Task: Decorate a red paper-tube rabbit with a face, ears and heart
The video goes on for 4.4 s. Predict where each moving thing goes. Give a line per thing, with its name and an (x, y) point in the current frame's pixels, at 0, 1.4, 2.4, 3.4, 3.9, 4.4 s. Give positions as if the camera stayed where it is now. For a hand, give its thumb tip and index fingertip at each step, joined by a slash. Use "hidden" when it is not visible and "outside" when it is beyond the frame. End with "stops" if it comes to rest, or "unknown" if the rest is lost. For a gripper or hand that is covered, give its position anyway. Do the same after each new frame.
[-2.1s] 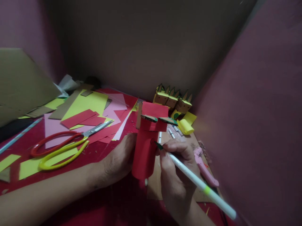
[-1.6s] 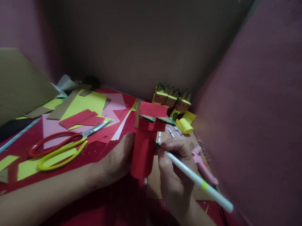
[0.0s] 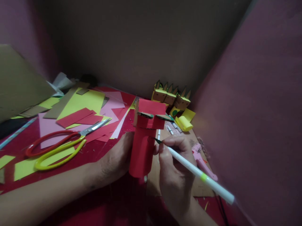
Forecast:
white marker with green tip: (194, 170) (196, 178) (197, 180) (197, 184) (200, 179) (194, 179)
left hand: (144, 136)/(153, 146) (141, 140)/(146, 145) (140, 135)/(148, 149) (147, 144)/(153, 147) (145, 153)/(145, 145) (143, 150)/(144, 144)
right hand: (162, 145)/(164, 146) (160, 150)/(162, 152) (159, 153)/(163, 156) (158, 151)/(161, 156) (162, 150)/(165, 155) (155, 152)/(161, 156)

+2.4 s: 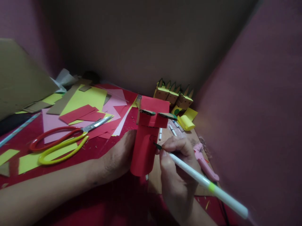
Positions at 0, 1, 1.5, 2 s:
left hand: (142, 133)/(150, 147) (150, 142)/(155, 145) (147, 151)/(147, 143) (145, 148)/(146, 142)

